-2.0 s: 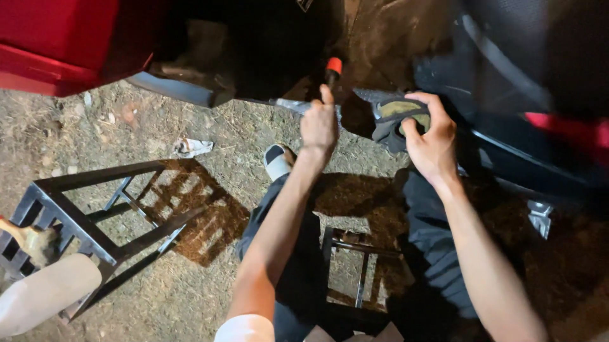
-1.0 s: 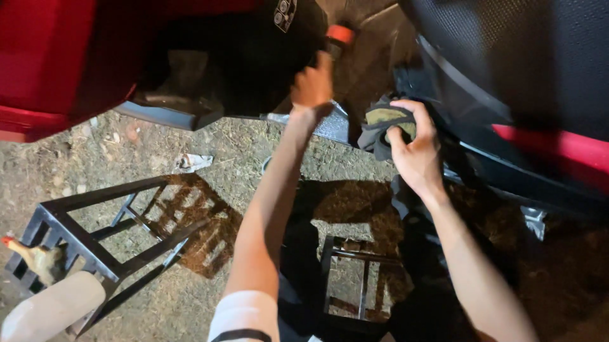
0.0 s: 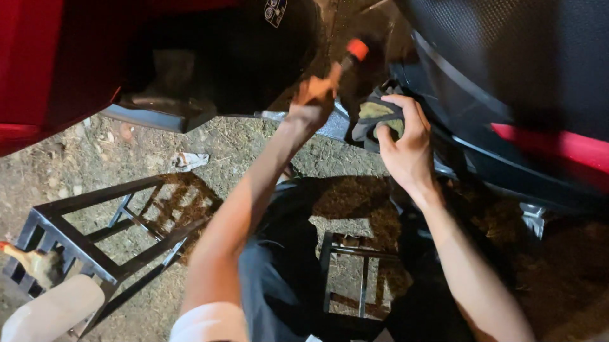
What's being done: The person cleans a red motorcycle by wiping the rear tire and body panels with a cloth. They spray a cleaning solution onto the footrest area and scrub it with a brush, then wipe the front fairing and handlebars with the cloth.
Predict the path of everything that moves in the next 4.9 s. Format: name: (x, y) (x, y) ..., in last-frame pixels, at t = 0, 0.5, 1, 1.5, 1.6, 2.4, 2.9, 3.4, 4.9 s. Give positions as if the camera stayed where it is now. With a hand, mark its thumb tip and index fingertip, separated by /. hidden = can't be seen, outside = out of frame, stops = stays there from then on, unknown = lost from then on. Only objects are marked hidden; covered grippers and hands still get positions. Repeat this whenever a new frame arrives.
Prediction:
black detailing brush with red collar: (350, 59) (332, 95) (315, 115) (321, 65) (340, 66) (321, 29) (338, 64) (320, 114) (268, 143)
olive and gray cloth: (379, 122) (377, 131) (371, 139) (360, 109) (363, 96) (359, 77) (356, 88) (372, 146) (341, 141)
left hand: (321, 90)/(329, 63) (300, 126)/(309, 110) (294, 141)/(296, 131) (320, 93)/(314, 70) (326, 95)/(322, 73) (319, 55)/(313, 38) (327, 91)/(326, 75) (309, 139)/(307, 118) (267, 173)/(262, 155)
right hand: (385, 125)/(389, 99) (384, 138)/(385, 114) (381, 145)/(378, 120) (370, 116)/(362, 88) (370, 109)/(363, 81) (366, 100)/(355, 70) (368, 115)/(353, 85) (379, 163)/(371, 134) (356, 152)/(343, 125)

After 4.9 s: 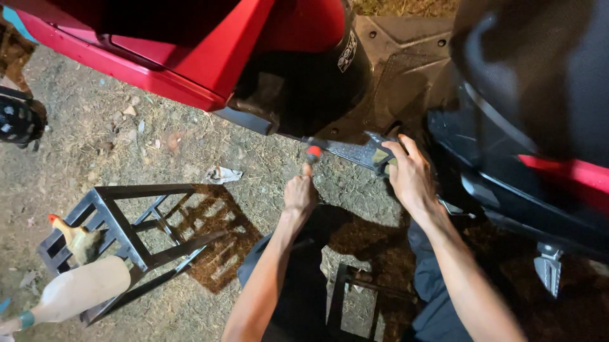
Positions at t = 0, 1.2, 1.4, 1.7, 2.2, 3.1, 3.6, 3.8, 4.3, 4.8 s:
black detailing brush with red collar: (311, 159) (315, 138) (311, 152) (315, 142) (346, 136) (368, 163) (361, 173) (353, 165) (326, 132) (371, 126)
olive and gray cloth: (383, 158) (385, 163) (382, 162) (385, 163) (387, 156) (395, 160) (403, 159) stops
left hand: (305, 184)/(303, 167) (312, 159)/(304, 141) (312, 170)/(304, 154) (310, 165)/(305, 145) (332, 163)/(333, 141) (337, 181)/(349, 163) (326, 197)/(340, 165) (328, 196)/(338, 165) (324, 151)/(321, 139) (348, 146)/(354, 122)
right hand: (394, 168)/(387, 145) (394, 171)/(387, 149) (392, 171)/(386, 149) (394, 171)/(387, 149) (397, 168)/(392, 145) (403, 167)/(400, 144) (411, 167)/(409, 142) stops

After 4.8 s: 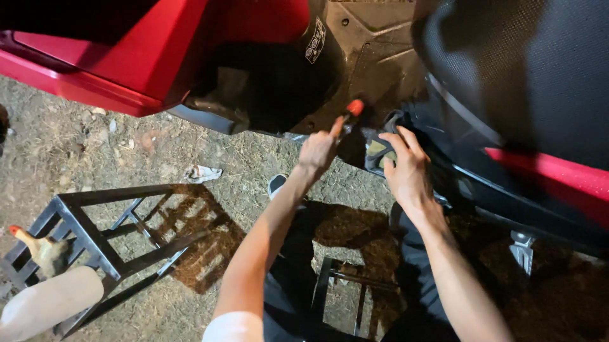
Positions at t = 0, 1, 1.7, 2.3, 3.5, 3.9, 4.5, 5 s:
black detailing brush with red collar: (349, 116) (310, 132) (329, 112) (336, 136) (384, 80) (375, 107) (372, 139) (381, 171)
olive and gray cloth: (380, 151) (364, 153) (356, 149) (376, 147) (393, 170) (399, 170) (418, 185) (423, 196)
left hand: (327, 138)/(332, 113) (300, 156)/(301, 131) (319, 138)/(318, 121) (313, 159)/(320, 131) (365, 109)/(372, 88) (359, 138)/(364, 120) (348, 169)/(359, 142) (345, 192)/(364, 165)
right hand: (388, 159)/(385, 135) (373, 160)/(369, 137) (367, 157)/(361, 135) (382, 157)/(381, 134) (393, 171)/(396, 158) (399, 172)/(403, 158) (421, 187)/(424, 173) (431, 203)/(429, 181)

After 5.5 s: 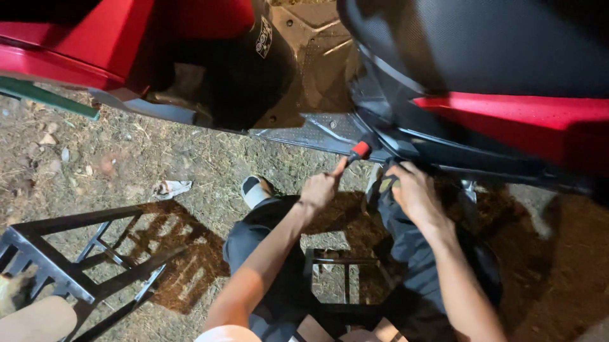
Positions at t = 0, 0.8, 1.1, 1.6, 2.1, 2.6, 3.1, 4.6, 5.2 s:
black detailing brush with red collar: (353, 157) (320, 139) (349, 155) (325, 141) (323, 134) (316, 134) (321, 136) (322, 134) (323, 139)
olive and gray cloth: (383, 182) (418, 201) (414, 198) (379, 101) (387, 112) (364, 103) (364, 42) (353, 77) (378, 112)
left hand: (322, 170)/(334, 146) (320, 166)/(321, 150) (331, 176)/(337, 156) (316, 156)/(318, 145) (312, 154)/(313, 135) (311, 149)/(309, 157) (307, 161)/(312, 144) (315, 157)/(313, 145) (312, 160)/(312, 147)
right hand: (396, 188)/(389, 173) (432, 201)/(448, 184) (425, 198)/(438, 183) (374, 134)/(361, 102) (382, 129)/(365, 111) (351, 87)/(347, 71) (356, 84)/(351, 66) (353, 89)/(348, 69) (377, 124)/(370, 97)

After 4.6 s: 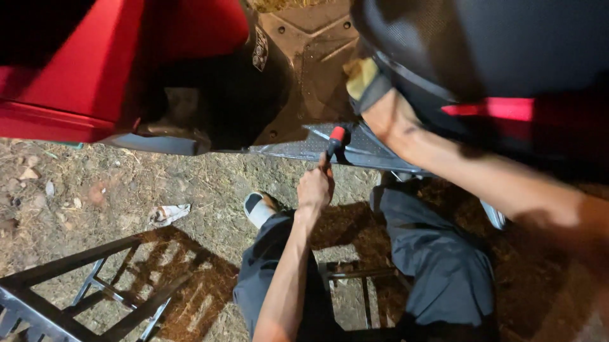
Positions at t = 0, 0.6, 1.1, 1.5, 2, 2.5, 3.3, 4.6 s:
black detailing brush with red collar: (333, 144) (335, 150) (336, 149) (336, 149) (336, 147) (336, 151) (340, 144) (317, 152)
olive and gray cloth: (366, 83) (402, 118) (418, 127) (445, 144) (372, 104) (446, 125) (405, 119) (434, 166)
left hand: (329, 169)/(324, 156) (326, 173)/(323, 158) (332, 170)/(326, 157) (331, 172)/(325, 153) (332, 173)/(325, 155) (332, 175)/(326, 160) (335, 169)/(330, 159) (313, 186)/(315, 172)
right hand: (368, 95)/(361, 74) (401, 130)/(391, 102) (427, 146)/(400, 118) (443, 157)/(418, 135) (394, 124)/(376, 104) (447, 124)/(413, 97) (442, 131)/(420, 114) (452, 179)/(450, 166)

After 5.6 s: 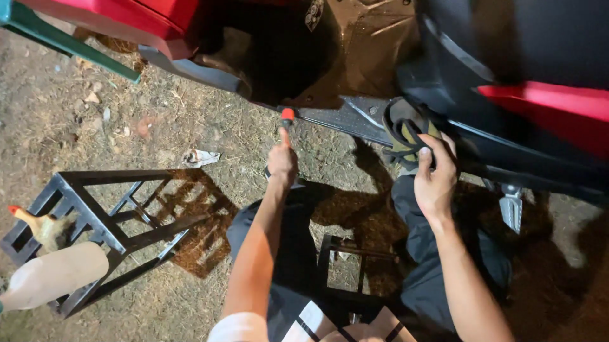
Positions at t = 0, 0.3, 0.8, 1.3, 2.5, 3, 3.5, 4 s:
black detailing brush with red collar: (286, 123) (288, 119) (294, 102) (311, 94) (294, 118) (312, 127) (334, 142) (315, 148)
olive and gray cloth: (409, 135) (379, 121) (377, 115) (381, 111) (394, 112) (395, 117) (396, 120) (390, 133)
left hand: (289, 153)/(283, 129) (287, 132)/(291, 141) (307, 124)/(302, 121) (310, 125)/(316, 102) (296, 148)/(296, 133) (301, 158)/(308, 139) (309, 155)/(307, 136) (308, 170)/(300, 167)
right hand: (424, 149)/(422, 136) (394, 136)/(394, 124) (393, 127)/(393, 116) (397, 127)/(397, 115) (409, 125)/(411, 112) (408, 127)/(408, 115) (410, 131)/(411, 118) (407, 141)/(408, 128)

